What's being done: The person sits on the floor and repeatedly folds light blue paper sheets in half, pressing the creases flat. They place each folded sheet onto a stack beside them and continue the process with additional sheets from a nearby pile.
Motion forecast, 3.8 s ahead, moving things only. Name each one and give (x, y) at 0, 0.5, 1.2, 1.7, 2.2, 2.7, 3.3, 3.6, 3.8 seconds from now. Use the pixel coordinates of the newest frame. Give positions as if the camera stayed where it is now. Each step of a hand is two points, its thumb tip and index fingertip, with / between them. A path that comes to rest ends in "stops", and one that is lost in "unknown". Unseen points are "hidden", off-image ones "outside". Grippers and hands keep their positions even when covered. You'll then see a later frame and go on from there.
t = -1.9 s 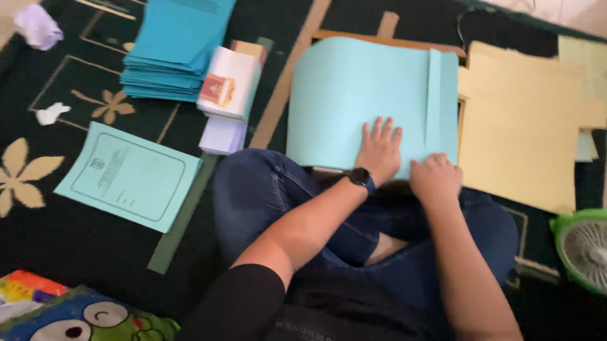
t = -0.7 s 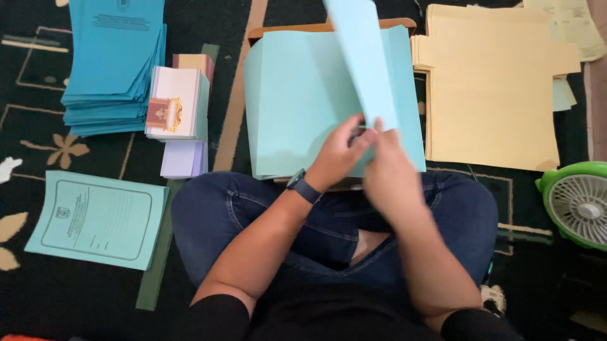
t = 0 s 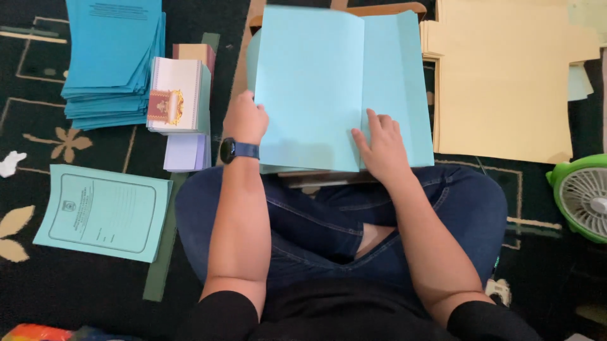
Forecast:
light blue paper folder: (318, 90) (327, 94) (328, 95) (322, 96) (329, 96) (331, 98) (330, 102) (330, 98) (333, 96)
left hand: (261, 107)/(254, 98) (266, 111)/(258, 99) (308, 108)/(291, 85) (310, 109)/(292, 84) (306, 111)/(291, 88) (306, 112)/(291, 89) (309, 111)/(291, 87) (307, 89)/(283, 67) (299, 49)/(280, 27)
right hand: (354, 131)/(368, 113) (357, 137)/(365, 112) (355, 134)/(363, 110) (344, 50)/(358, 24) (359, 126)/(363, 99) (352, 95)/(361, 69) (347, 92)/(358, 65) (352, 123)/(363, 96) (352, 120)/(363, 93)

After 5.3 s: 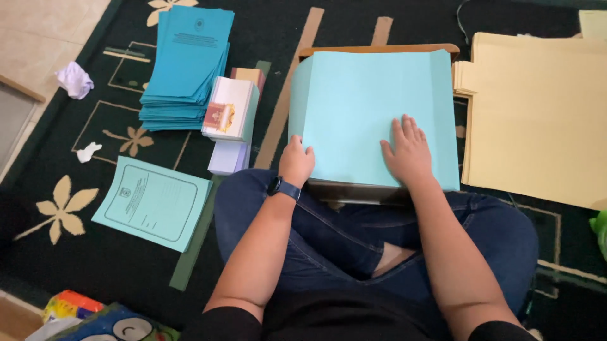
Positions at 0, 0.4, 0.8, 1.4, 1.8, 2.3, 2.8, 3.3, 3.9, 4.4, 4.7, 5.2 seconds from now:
light blue paper folder: (368, 116) (356, 113) (374, 97) (333, 115) (302, 96) (140, 163) (126, 203) (150, 213) stops
left hand: (309, 151)/(301, 145) (314, 144)/(313, 138) (332, 137)/(335, 141) (310, 144)/(298, 133) (285, 137)/(281, 134) (125, 238)/(123, 232) (147, 274)/(144, 265) (172, 256)/(149, 256) (173, 256)/(156, 254) stops
right hand: (381, 146)/(395, 123) (347, 178)/(352, 139) (398, 141)/(395, 141) (406, 136)/(412, 137) (391, 146)/(397, 153) (209, 151)/(212, 157) (168, 179)/(162, 182) (195, 187)/(196, 185) (196, 193)/(199, 190) (192, 194)/(195, 189) (194, 195)/(193, 185) (194, 204)/(190, 193)

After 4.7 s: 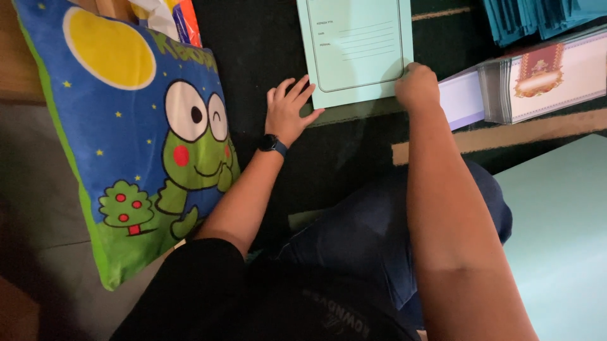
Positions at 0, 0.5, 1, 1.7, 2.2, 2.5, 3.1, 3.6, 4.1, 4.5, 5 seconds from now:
light blue paper folder: (357, 40) (355, 39) (356, 40) (378, 5) (382, 67) stops
light blue paper folder: (561, 227) (561, 227) (561, 227) (561, 227) (561, 227) (540, 229) (560, 232) (556, 237) (552, 236) (549, 229) (553, 234)
left hand: (322, 107)/(314, 86) (322, 106)/(315, 84) (323, 106)/(316, 82) (338, 111)/(333, 90) (512, 198)/(523, 192) outside outside outside outside outside outside
right hand: (402, 81)/(409, 67) (393, 91)/(401, 74) (393, 87)/(403, 68) (404, 72)/(423, 44) outside outside outside outside outside outside outside

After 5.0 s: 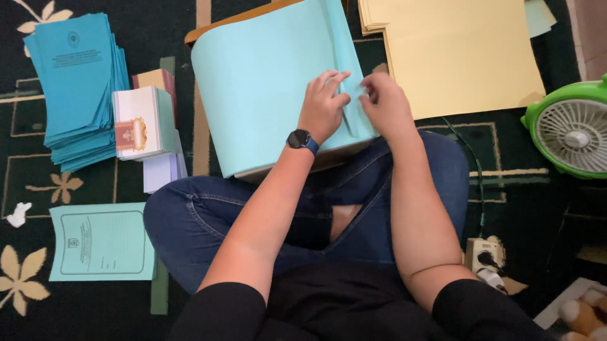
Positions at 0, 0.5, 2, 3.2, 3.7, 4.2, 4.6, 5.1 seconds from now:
light blue paper folder: (277, 85) (279, 86) (287, 91) (290, 90) (290, 91) (284, 89) stops
left hand: (337, 94)/(344, 102) (336, 93)/(326, 68) (315, 91)/(313, 68) (313, 88)/(308, 65) (311, 87)/(311, 67) (310, 89)/(312, 70) (311, 85)/(314, 70) (347, 85)/(339, 87)
right hand: (364, 98)/(363, 87) (351, 114)/(348, 112) (331, 79)/(325, 54) (317, 56)/(315, 30) (321, 64)/(320, 35) (340, 127)/(351, 102) (358, 124)/(357, 113) (353, 125)/(356, 107)

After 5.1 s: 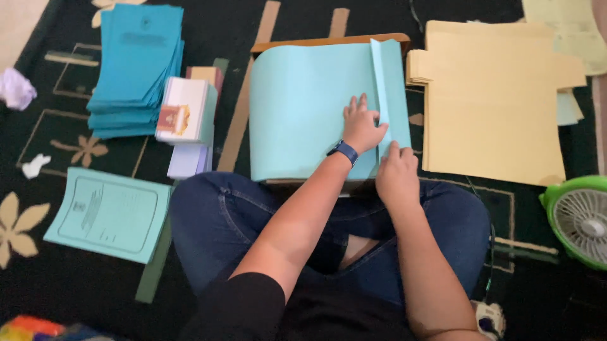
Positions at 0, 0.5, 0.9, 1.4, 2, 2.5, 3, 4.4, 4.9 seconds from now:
light blue paper folder: (322, 110) (320, 103) (367, 93) (311, 113) (311, 114) (312, 115) (313, 117) (316, 112) (325, 112)
left hand: (388, 126)/(378, 125) (383, 105)/(375, 99) (362, 84)/(361, 75) (275, 126)/(265, 115) (286, 126)/(272, 108) (284, 128)/(271, 108) (282, 128)/(270, 109) (291, 121)/(274, 101) (279, 65)/(263, 52)
right hand: (386, 163)/(393, 147) (372, 152)/(374, 135) (442, 148)/(421, 117) (344, 158)/(348, 139) (335, 160)/(350, 138) (329, 79)/(343, 58) (338, 127)/(347, 104) (335, 155)/(344, 130) (334, 153)/(343, 127)

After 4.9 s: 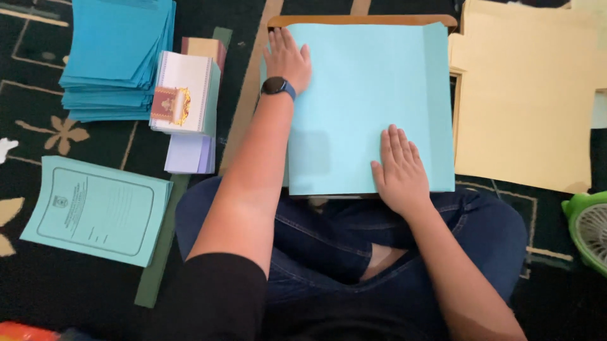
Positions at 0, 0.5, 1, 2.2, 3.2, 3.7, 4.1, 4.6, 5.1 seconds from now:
light blue paper folder: (360, 109) (359, 112) (363, 119) (345, 113) (367, 110) (90, 183) (48, 227) (91, 221) (99, 222)
left hand: (305, 45)/(285, 26) (321, 126)/(300, 97) (323, 162)/(301, 135) (346, 165)/(346, 143) (310, 153)/(306, 160) (96, 269)/(96, 284) (75, 285)/(62, 285) (130, 264)/(98, 268) (134, 263)/(110, 266)
right hand: (374, 162)/(384, 131) (375, 163)/(386, 134) (371, 163)/(384, 135) (447, 131)/(440, 113) (419, 157)/(435, 140) (191, 166)/(189, 167) (91, 180)/(82, 181) (128, 182)/(120, 185) (128, 188)/(124, 183)

